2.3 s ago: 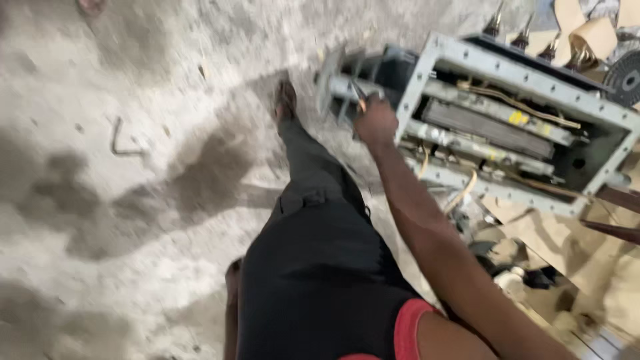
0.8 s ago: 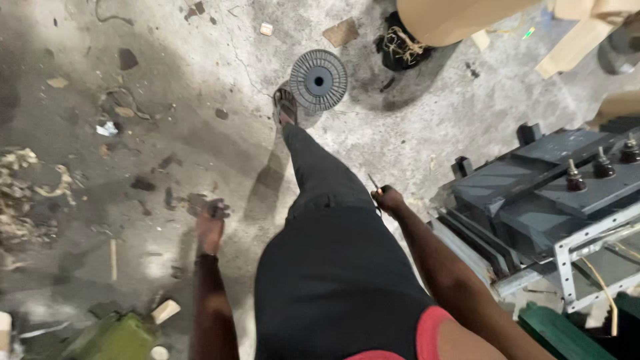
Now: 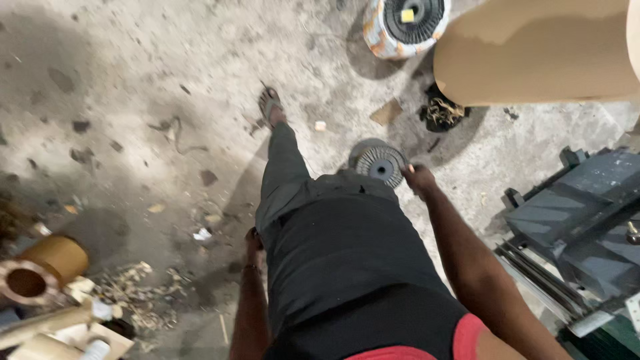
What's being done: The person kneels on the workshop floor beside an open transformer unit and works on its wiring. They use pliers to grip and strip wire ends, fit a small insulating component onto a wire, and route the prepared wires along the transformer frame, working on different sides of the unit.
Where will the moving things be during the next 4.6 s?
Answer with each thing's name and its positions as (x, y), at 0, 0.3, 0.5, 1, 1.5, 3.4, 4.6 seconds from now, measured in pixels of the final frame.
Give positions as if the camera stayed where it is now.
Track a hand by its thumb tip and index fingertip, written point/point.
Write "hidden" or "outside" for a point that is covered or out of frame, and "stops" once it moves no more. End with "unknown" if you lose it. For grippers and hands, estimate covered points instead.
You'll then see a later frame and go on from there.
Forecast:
orange-handled needle-nose pliers: (410, 167) (372, 154) (367, 103) outside outside outside outside
brass terminal stud: hidden hidden (147, 65) outside outside hidden hidden
left hand: (262, 219)/(268, 219) (179, 120)/(183, 123) (147, 46)/(149, 52) outside outside outside outside
right hand: (396, 164)/(404, 168) (360, 147)/(367, 162) (335, 93)/(342, 107) outside outside outside outside

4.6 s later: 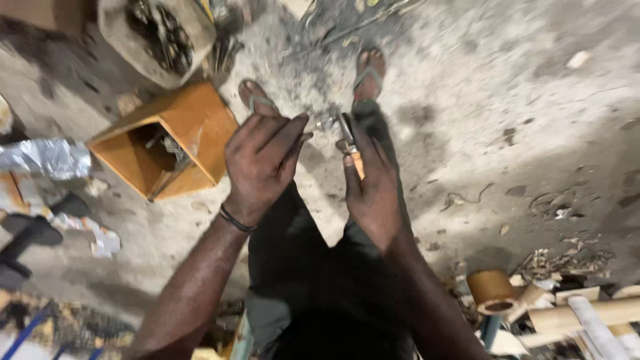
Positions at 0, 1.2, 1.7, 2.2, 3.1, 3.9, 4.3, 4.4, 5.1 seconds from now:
orange-handled needle-nose pliers: (353, 149) outside outside outside hidden outside hidden hidden hidden
left hand: (303, 137)/(301, 117) outside outside outside outside unknown
right hand: (350, 153)/(352, 120) outside outside outside unknown

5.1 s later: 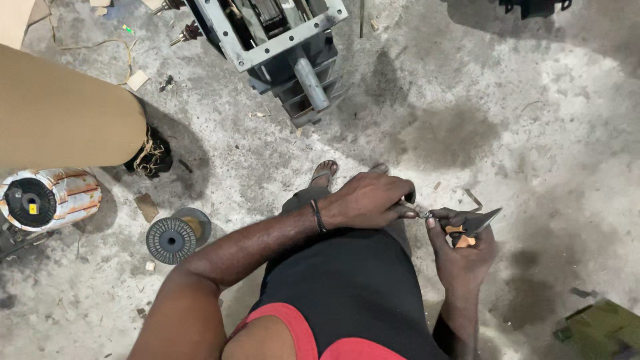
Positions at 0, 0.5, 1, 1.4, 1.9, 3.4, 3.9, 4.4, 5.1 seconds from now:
orange-handled needle-nose pliers: (470, 228) (607, 84) outside outside outside outside outside outside outside
brass terminal stud: (412, 208) (531, 85) (553, 11) outside outside outside outside outside outside
small silver bolt with washer: (428, 215) (549, 85) outside outside outside outside outside outside outside
left hand: (403, 211)/(402, 198) (523, 78)/(511, 77) (547, 14)/(534, 7) outside outside outside outside outside outside
right hand: (433, 221)/(452, 219) (550, 92)/(580, 82) (598, 2)/outside outside outside outside outside outside outside

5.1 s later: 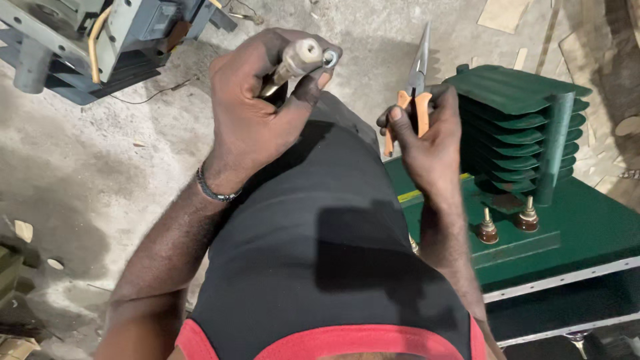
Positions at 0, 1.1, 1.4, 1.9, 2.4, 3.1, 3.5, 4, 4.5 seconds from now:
orange-handled needle-nose pliers: (416, 88) (357, 150) (349, 154) (346, 152) (345, 151) (347, 160) (353, 159) (356, 155) (361, 152)
brass terminal stud: (294, 63) (308, 144) (303, 147) (299, 152) (302, 156) (263, 105) (272, 114) (272, 105) (284, 110)
small silver bolt with washer: (330, 58) (318, 111) (314, 116) (305, 110) (305, 109) (301, 107) (305, 114) (305, 102) (308, 102)
left hand: (325, 73)/(315, 65) (306, 122)/(301, 118) (302, 128)/(299, 124) (289, 125)/(291, 119) (285, 126)/(290, 118) (293, 114)/(280, 98) (293, 115)/(286, 106) (293, 110)/(282, 100) (285, 109)/(288, 97)
right hand: (396, 109)/(414, 96) (347, 166)/(359, 165) (337, 168)/(347, 168) (330, 161)/(346, 169) (328, 162)/(343, 168) (342, 178)/(335, 168) (355, 176)/(346, 180) (358, 173)/(342, 166) (357, 170)/(357, 176)

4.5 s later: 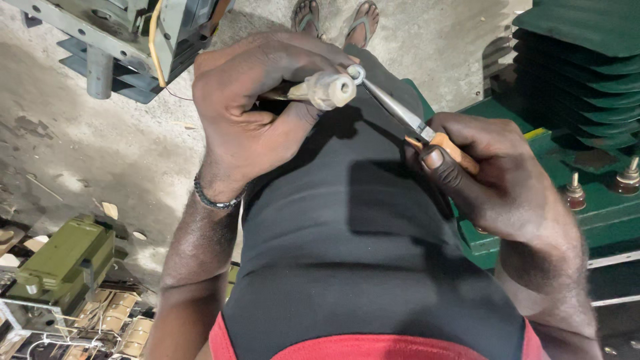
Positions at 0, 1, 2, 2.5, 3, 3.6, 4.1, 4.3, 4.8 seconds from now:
orange-handled needle-nose pliers: (425, 133) (408, 138) (404, 174) (441, 70) (483, 47) (485, 28) outside outside hidden
brass terminal stud: (322, 90) (305, 109) (231, 33) (302, 61) (315, 46) (368, 23) outside outside outside
small silver bolt with washer: (355, 74) (338, 67) (358, 84) (366, 91) (392, 84) (412, 35) outside outside hidden
left hand: (323, 86)/(327, 71) (340, 78)/(318, 69) (291, 46)/(278, 30) (359, 90)/(356, 81) (348, 66)/(334, 34) (401, 41)/(391, 21) outside outside outside
right hand: (420, 158)/(419, 164) (394, 150)/(410, 160) (404, 180)/(418, 174) (392, 126)/(404, 109) (396, 92)/(417, 80) (413, 41)/(443, 16) outside outside unknown

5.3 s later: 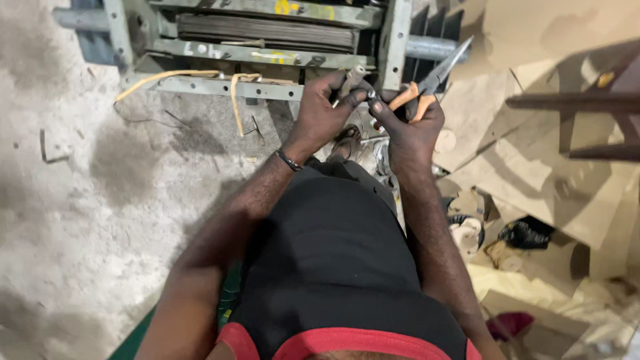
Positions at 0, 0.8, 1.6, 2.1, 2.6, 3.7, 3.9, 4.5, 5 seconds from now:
orange-handled needle-nose pliers: (427, 86) (379, 83) (363, 82) (355, 82) (341, 100) (330, 108) (341, 92) (352, 100) (352, 102)
brass terminal stud: (351, 82) hidden hidden (293, 88) (296, 112) stops
small silver bolt with washer: (372, 95) hidden hidden hidden (307, 113) (298, 113) (305, 113) (312, 112) (313, 112)
left hand: (365, 97)/(364, 90) (344, 82)/(339, 64) (284, 64)/(280, 53) (278, 107)/(285, 106) (270, 112)/(284, 107) (268, 117)/(277, 114) (263, 115)/(277, 108) (274, 114)/(273, 99) (281, 124)/(271, 108)
right hand: (376, 105)/(390, 96) (342, 85)/(354, 81) (269, 35)/(263, 31) (336, 99)/(340, 88) (313, 117)/(319, 105) (308, 115)/(316, 115) (309, 115)/(316, 104) (316, 116)/(326, 108) (317, 118)/(328, 112)

